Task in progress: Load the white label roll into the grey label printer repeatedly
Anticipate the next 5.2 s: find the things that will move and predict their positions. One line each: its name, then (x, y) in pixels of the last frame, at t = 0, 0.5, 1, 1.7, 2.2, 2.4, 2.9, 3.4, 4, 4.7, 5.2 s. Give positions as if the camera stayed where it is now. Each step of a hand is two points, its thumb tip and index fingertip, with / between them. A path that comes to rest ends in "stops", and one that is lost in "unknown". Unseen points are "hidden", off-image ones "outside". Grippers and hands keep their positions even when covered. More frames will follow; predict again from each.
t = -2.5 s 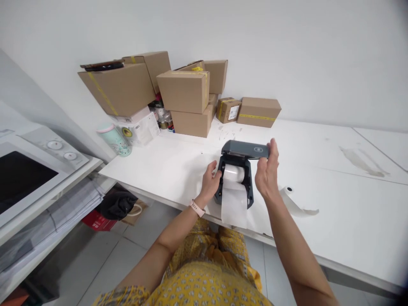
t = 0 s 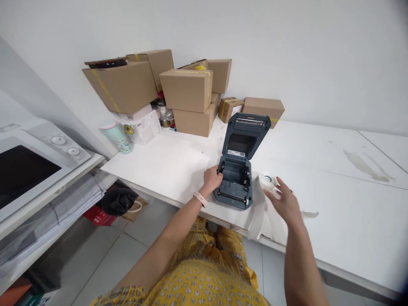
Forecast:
small white label roll: hidden (288, 195) (302, 201) (230, 177) stops
right hand: (267, 188)/(276, 177) (290, 196)/(282, 190) (292, 206)/(279, 190) (229, 178)/(228, 175) (229, 179)/(226, 175) (228, 188)/(225, 182) (225, 192)/(223, 183) (225, 196)/(223, 187) stops

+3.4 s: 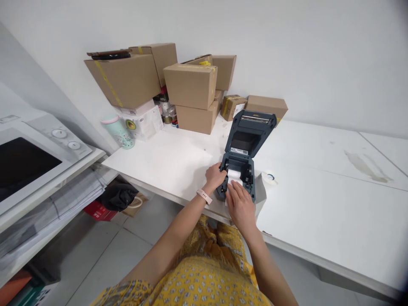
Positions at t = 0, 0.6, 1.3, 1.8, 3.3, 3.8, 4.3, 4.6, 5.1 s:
grey label printer: (239, 165) (239, 165) (239, 164) (239, 164) hidden (240, 176) (240, 179) (239, 177) (239, 174)
left hand: (223, 172)/(225, 168) (225, 173)/(225, 167) (227, 173)/(225, 167) (227, 173)/(225, 166) (225, 202)/(219, 200) (231, 187)/(249, 209) (241, 203)/(244, 220) (241, 203)/(243, 221) (233, 178)/(221, 163)

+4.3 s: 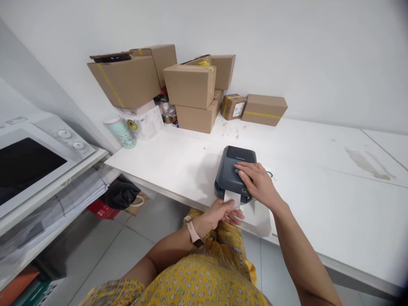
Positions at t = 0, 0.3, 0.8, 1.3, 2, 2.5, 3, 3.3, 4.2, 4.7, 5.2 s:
grey label printer: (237, 175) (236, 173) (236, 171) (236, 170) (236, 173) (236, 172) (237, 172) (240, 170) (238, 162) stops
small white label roll: hidden hidden hidden hidden hidden hidden hidden hidden (234, 171) (244, 165) hidden
left hand: (238, 199)/(241, 215) (238, 199)/(240, 216) (230, 175)/(219, 161) unknown
right hand: (241, 172)/(234, 166) (240, 163)/(236, 155) (242, 165)/(247, 151) (246, 169)/(253, 155) (244, 193)/(246, 177) (237, 186)/(238, 179) (245, 192)/(253, 178) (253, 187)/(265, 172) (235, 169)/(231, 170) (246, 171)/(245, 164) unknown

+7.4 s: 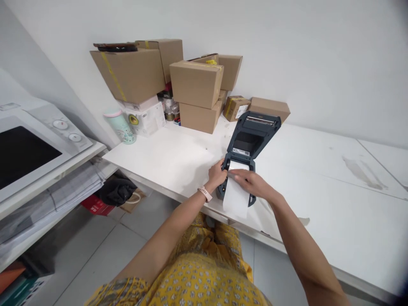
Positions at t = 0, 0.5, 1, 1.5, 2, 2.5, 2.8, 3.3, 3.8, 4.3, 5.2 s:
grey label printer: (240, 167) (242, 165) (242, 165) (241, 165) (242, 165) (242, 166) (242, 165) (244, 167) (241, 177) stops
left hand: (224, 172)/(228, 158) (225, 171)/(228, 158) (225, 171)/(227, 158) (225, 171)/(226, 157) (224, 171)/(226, 157) (224, 171)/(227, 158) (235, 143)/(234, 128) (262, 134)/(260, 134) (232, 196)/(241, 186) (232, 197)/(240, 187) (238, 207)/(230, 215)
right hand: (235, 176)/(228, 171) (233, 205)/(229, 189) (226, 198)/(224, 186) (229, 200)/(228, 187) (225, 200)/(229, 188) (225, 199)/(229, 188) (225, 203)/(229, 188) (229, 212)/(232, 197) (263, 200)/(262, 186) (243, 170)/(242, 158) (259, 197)/(255, 184)

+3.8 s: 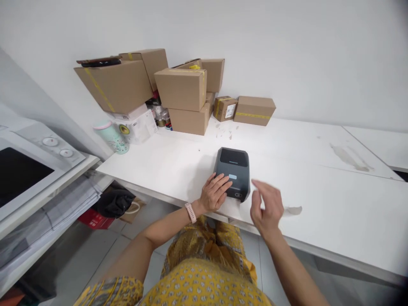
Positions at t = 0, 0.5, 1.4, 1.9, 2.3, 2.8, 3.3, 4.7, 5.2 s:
grey label printer: (232, 174) (231, 173) (231, 175) (231, 174) (232, 175) (233, 170) (233, 164) stops
large white label roll: (231, 168) (231, 168) (231, 168) (231, 168) (231, 168) (231, 168) (231, 168) (256, 164) (254, 165)
left hand: (225, 194)/(232, 183) (225, 195)/(232, 184) (231, 204)/(225, 213) (216, 198)/(220, 205) (214, 183)/(213, 173) (214, 156)/(216, 147) (218, 171)/(216, 163) (217, 171)/(218, 168) (216, 170)/(218, 169)
right hand: (252, 194)/(249, 181) (232, 167)/(231, 156) (250, 192)/(245, 180) (232, 175)/(243, 159) (248, 179)/(253, 168) (266, 154)/(264, 142) unknown

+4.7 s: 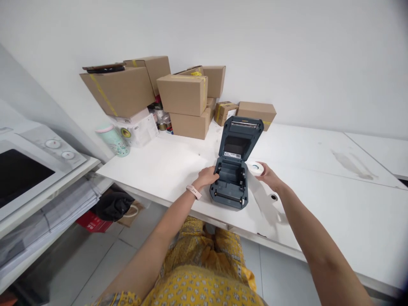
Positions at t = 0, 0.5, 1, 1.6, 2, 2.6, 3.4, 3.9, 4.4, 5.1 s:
grey label printer: (231, 170) (232, 170) (232, 171) (232, 170) (232, 170) (232, 169) (232, 168) (231, 170) (232, 173) (231, 178)
small white label roll: (273, 200) (271, 199) (250, 173) (227, 178) (227, 177) (227, 177) (228, 178) (228, 177) (228, 177) hidden
left hand: (216, 176)/(217, 174) (215, 176)/(217, 174) (217, 175)/(218, 173) (216, 176)/(218, 173) (216, 176)/(218, 173) (216, 175)/(217, 173) (220, 176)/(216, 173) (226, 195)/(209, 178) (226, 198)/(209, 178) (225, 186)/(212, 172)
right hand: (250, 176)/(253, 163) (271, 204)/(265, 198) (254, 178)/(248, 173) (225, 179)/(228, 176) (225, 179)/(225, 175) (224, 197)/(220, 189) (227, 202)/(220, 192) (257, 168)/(255, 160) (262, 137)/(251, 134) (241, 197)/(236, 184)

